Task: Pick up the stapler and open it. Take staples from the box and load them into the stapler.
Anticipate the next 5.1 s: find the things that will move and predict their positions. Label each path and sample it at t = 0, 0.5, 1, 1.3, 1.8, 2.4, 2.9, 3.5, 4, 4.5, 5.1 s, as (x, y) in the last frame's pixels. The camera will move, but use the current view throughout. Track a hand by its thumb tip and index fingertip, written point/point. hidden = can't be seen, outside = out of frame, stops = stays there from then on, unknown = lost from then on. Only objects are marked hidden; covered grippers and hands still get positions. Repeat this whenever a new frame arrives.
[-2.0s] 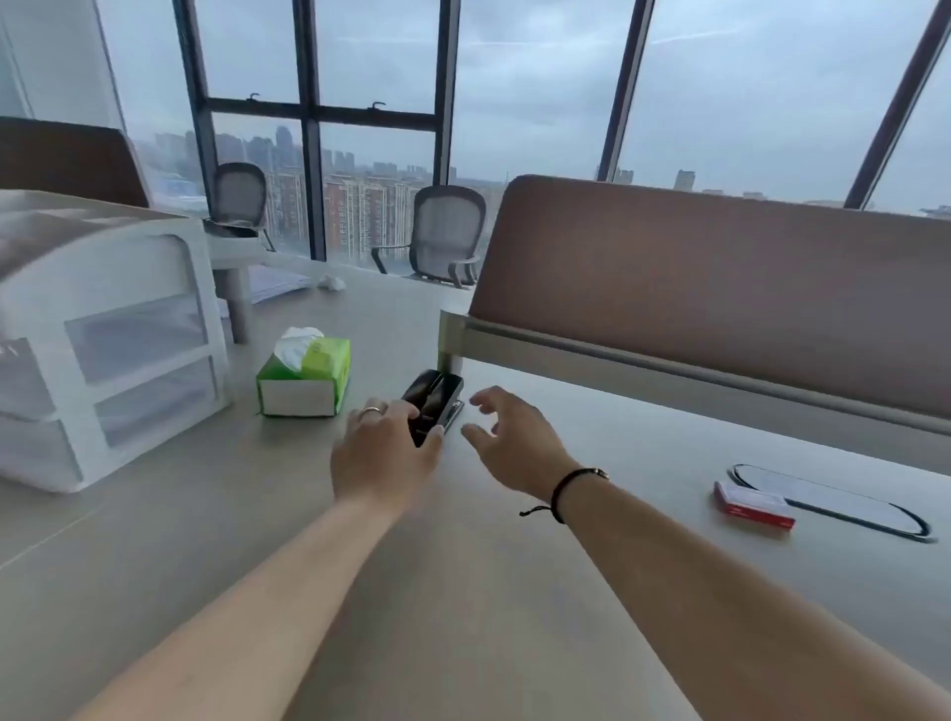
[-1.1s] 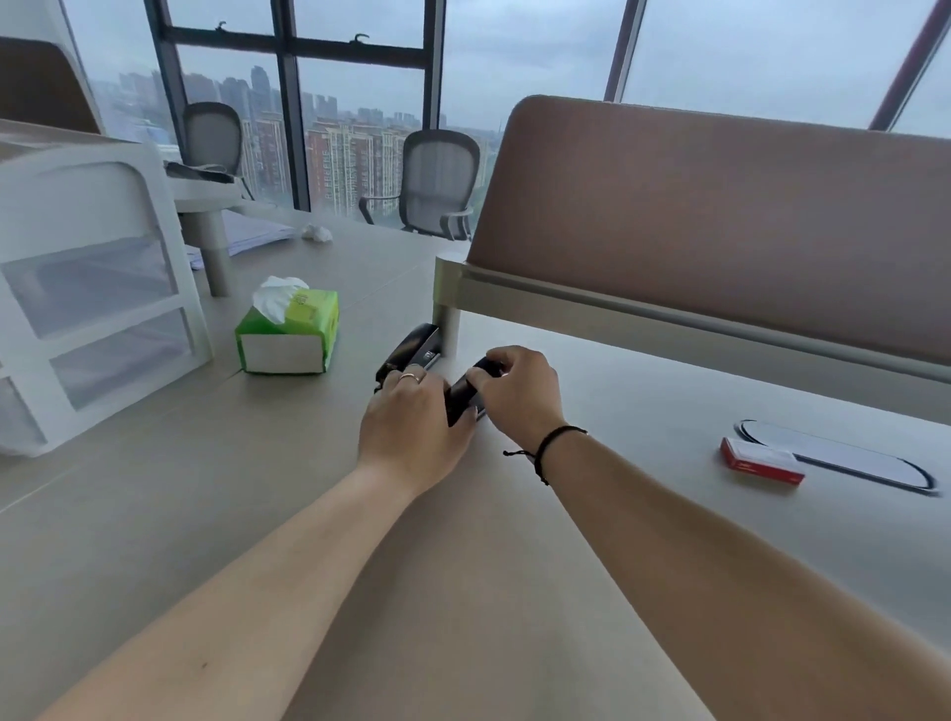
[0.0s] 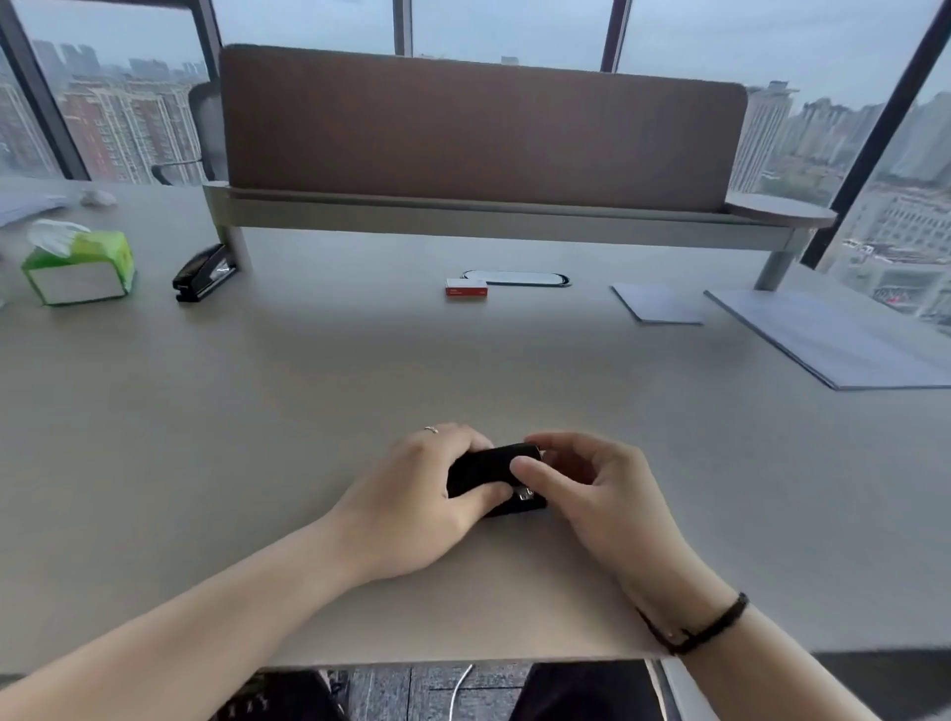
black stapler: (487, 479) (500, 502) (492, 499) (459, 500) (417, 511) stops
red and white staple box: (467, 288) (467, 288) (467, 288) (467, 288) (467, 288) (467, 288) (467, 288) (469, 304) (486, 409) (480, 423) (479, 420)
left hand: (507, 484)/(502, 465) (536, 510)/(529, 484) (553, 451)/(536, 430) (438, 422)/(437, 390) (323, 538)/(336, 463) (346, 465)/(358, 410) (450, 303)/(435, 288) (459, 309)/(454, 291) (469, 429)/(467, 385) (458, 449)/(465, 403) (457, 448)/(463, 407)
right hand: (514, 465)/(521, 448) (529, 537)/(524, 484) (531, 532)/(525, 482) (528, 535)/(523, 484) (529, 540)/(520, 491) (523, 491)/(512, 425) (491, 307)/(507, 277) (478, 309)/(474, 284) (496, 430)/(476, 388) (489, 449)/(479, 396) (495, 444)/(486, 412)

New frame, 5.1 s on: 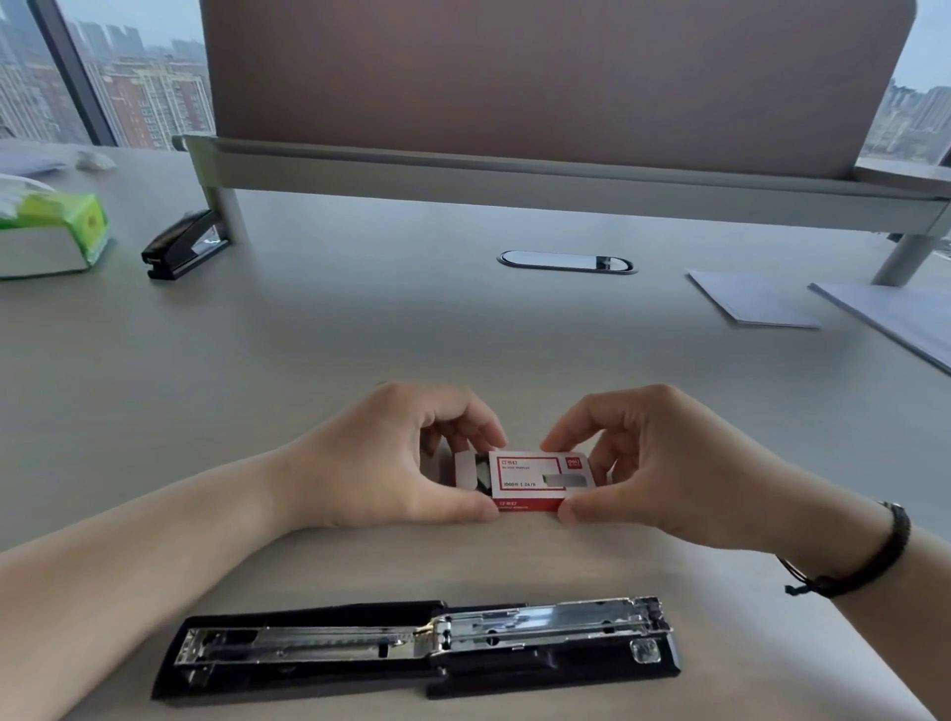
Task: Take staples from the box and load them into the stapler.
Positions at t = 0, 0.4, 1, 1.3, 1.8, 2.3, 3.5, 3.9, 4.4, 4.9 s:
short silver strip of staples: hidden (482, 473) (475, 465) (471, 467) (478, 399) (487, 433) (464, 586) (464, 586) (511, 481) (572, 494)
left hand: (498, 516)/(507, 452) (499, 496)/(495, 459) (499, 483)/(467, 456) (493, 485)/(471, 468) (479, 413)/(471, 409) (485, 443)/(480, 439) (500, 481)/(519, 449) (472, 504)/(480, 494) (488, 483)/(498, 445) (585, 521)/(605, 486)
right hand: (556, 514)/(544, 461) (570, 513)/(558, 465) (570, 513)/(562, 467) (571, 512)/(563, 466) (570, 514)/(564, 464) (552, 508)/(547, 465) (536, 470)/(530, 461) (485, 590)/(449, 551) (519, 496)/(516, 498) (604, 500)/(593, 551)

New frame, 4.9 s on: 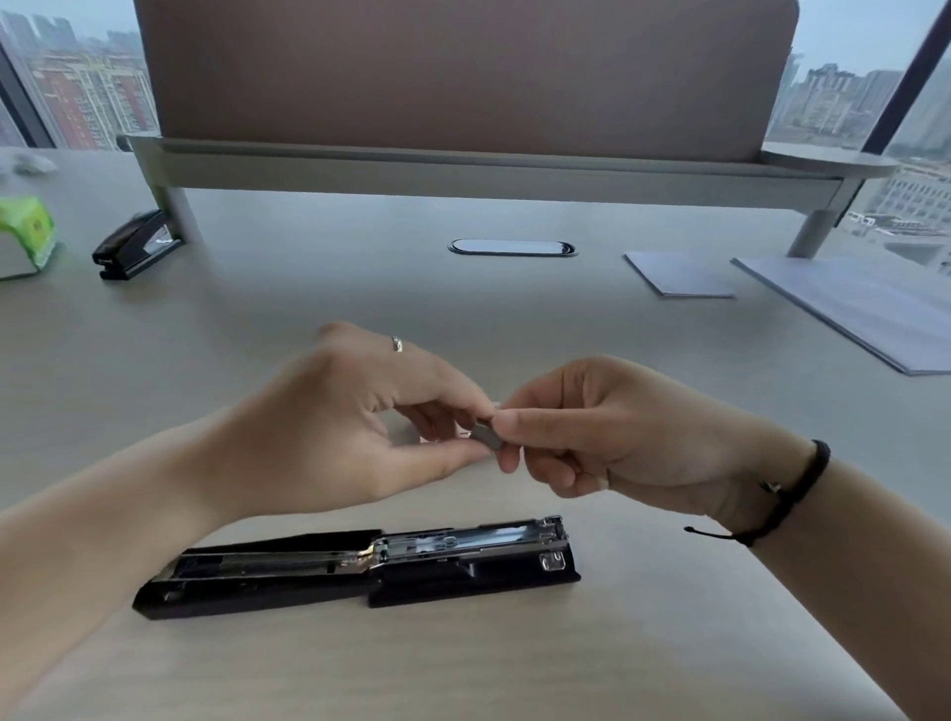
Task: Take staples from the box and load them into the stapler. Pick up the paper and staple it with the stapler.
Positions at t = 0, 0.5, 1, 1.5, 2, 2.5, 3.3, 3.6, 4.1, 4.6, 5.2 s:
black stapler: (366, 566) (366, 566) (366, 566) (456, 553) (460, 553) (461, 548) (411, 541) (453, 538) (480, 532) (478, 535) (466, 547)
short silver strip of staples: (486, 434) (517, 481) (535, 527) (532, 530) (538, 531) (542, 530) (542, 530) (542, 530) hidden hidden hidden
left hand: (489, 449)/(504, 420) (531, 499)/(527, 485) (526, 574)/(532, 507) (517, 562)/(532, 533) (515, 559)/(547, 544) (525, 567)/(560, 523) (322, 601)/(358, 529) (459, 561)/(485, 424) (499, 570)/(508, 512) (499, 569)/(511, 525) (551, 399)/(543, 373)
right hand: (499, 429)/(500, 475) (532, 515)/(531, 489) (555, 548)/(549, 532) (551, 555)/(551, 536) (546, 556)/(548, 538) (519, 590)/(533, 542) (508, 591)/(528, 558) (511, 592)/(523, 553) (525, 561)/(510, 486) (539, 525)/(536, 520) (603, 370)/(597, 365)

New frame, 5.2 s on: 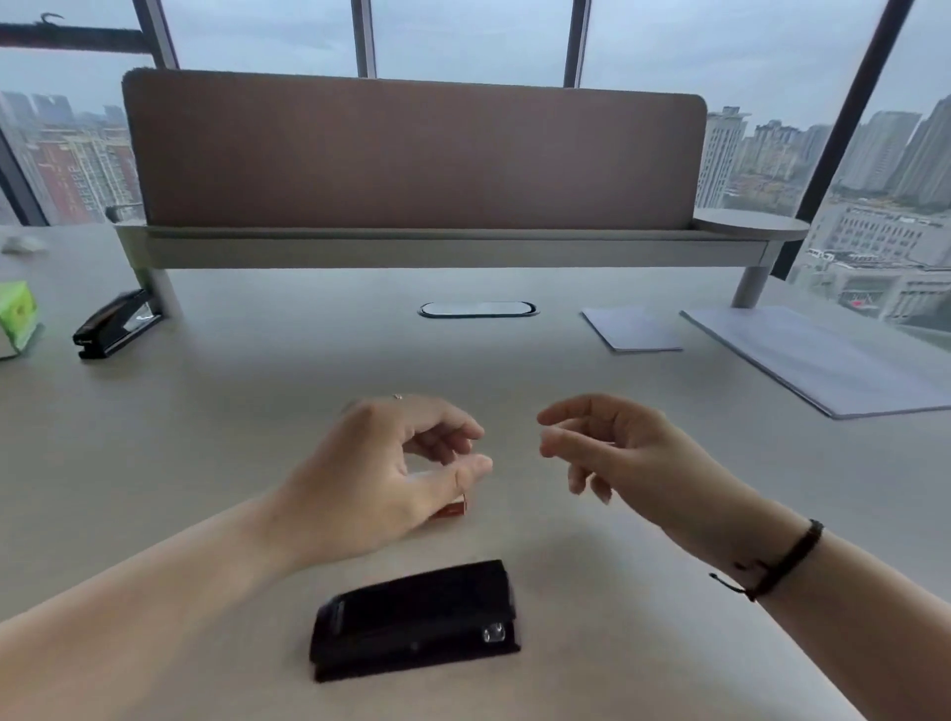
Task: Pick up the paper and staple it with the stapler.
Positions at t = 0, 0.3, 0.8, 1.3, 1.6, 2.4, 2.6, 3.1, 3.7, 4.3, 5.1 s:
black stapler: (415, 618) (415, 618) (415, 618) (415, 618) (415, 618) (415, 618) (415, 618) (415, 618) (415, 618) (423, 632) (427, 639)
small white paper: (630, 329) (630, 329) (630, 329) (633, 317) (631, 314) (616, 283) (607, 293) (588, 472) (574, 577) (570, 571) (569, 570)
left hand: (490, 468)/(484, 442) (569, 345)/(561, 336) (599, 337)/(588, 318) (614, 319)/(603, 306) (616, 314)/(595, 304) (581, 296)/(575, 295) (567, 308)/(563, 307) (533, 469)/(515, 483) (544, 503)/(469, 546) (528, 517)/(469, 557) (523, 512)/(469, 558)
right hand: (540, 436)/(537, 430) (615, 339)/(626, 333) (631, 344)/(640, 339) (634, 343)/(638, 346) (634, 342)/(634, 341) (640, 295)/(645, 293) (627, 307)/(618, 315) (619, 493)/(602, 495) (612, 608)/(603, 612) (605, 602)/(605, 611) (603, 606)/(600, 606)

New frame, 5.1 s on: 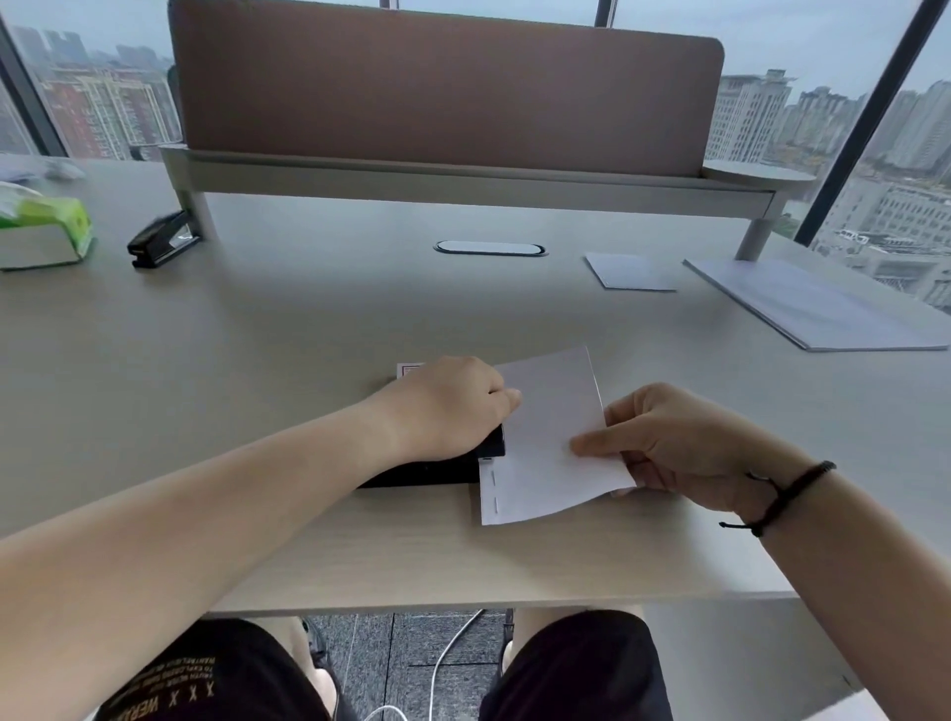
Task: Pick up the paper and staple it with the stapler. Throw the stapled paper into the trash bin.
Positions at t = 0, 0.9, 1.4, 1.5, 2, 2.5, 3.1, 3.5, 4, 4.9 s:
black stapler: (434, 464) (439, 466) (451, 468) (452, 468) (444, 428) stops
small white paper: (551, 437) (555, 452) (551, 454) (550, 452) (552, 436) (573, 432) (576, 350) (591, 313) (597, 352) outside
left hand: (516, 385)/(470, 410) (489, 391)/(485, 417) (471, 404)/(474, 422) (469, 405)/(472, 422) (496, 328)/(480, 372) (496, 354)/(485, 389) (517, 350)/(521, 360) (535, 307)/(525, 326) (541, 320)/(538, 328) outside
right hand: (575, 457)/(574, 465) (573, 428)/(562, 452) (564, 430)/(560, 453) (563, 430)/(559, 450) (570, 428)/(564, 445) (588, 425)/(585, 441) (619, 342)/(593, 362) (666, 284)/(689, 375) (649, 328)/(619, 378) outside

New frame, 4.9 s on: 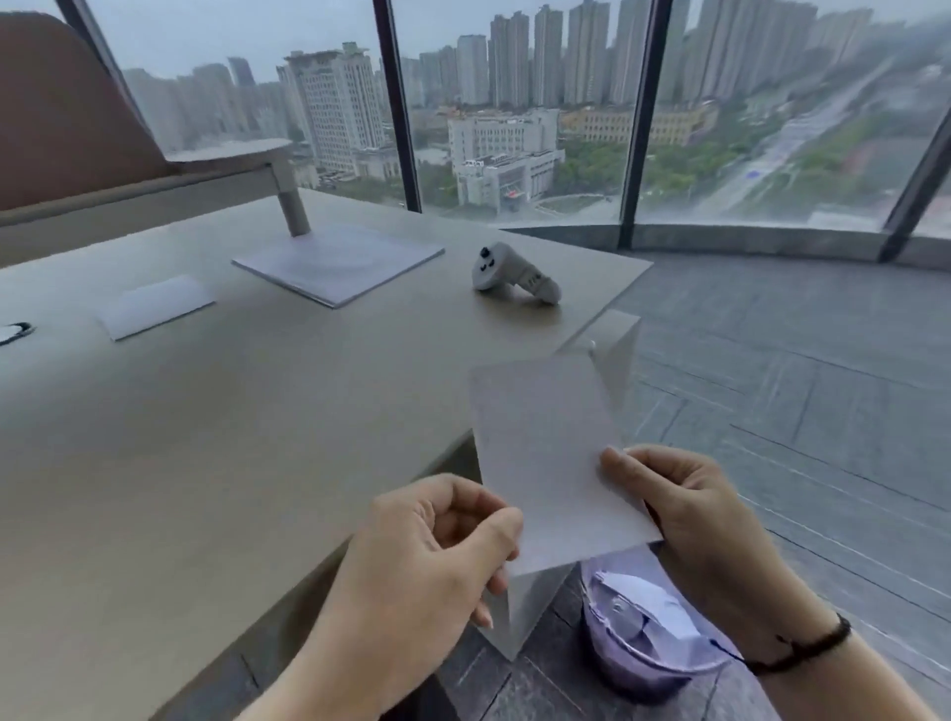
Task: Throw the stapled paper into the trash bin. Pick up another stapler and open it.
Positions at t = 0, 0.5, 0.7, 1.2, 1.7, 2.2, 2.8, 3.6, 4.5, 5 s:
small white paper: (556, 459) (678, 545) (653, 568) (645, 591) (645, 591) (645, 591) hidden hidden hidden hidden
left hand: (517, 517)/(515, 540) (650, 543)/(649, 559) (636, 558)/(636, 575) (605, 572)/(614, 581) (610, 541)/(620, 553) (592, 443)/(597, 459) outside outside outside outside
right hand: (604, 463)/(581, 485) (719, 553)/(708, 576) (694, 594)/(684, 598) (672, 628)/(671, 620) (658, 570)/(659, 563) (608, 444)/(608, 440) outside outside outside outside

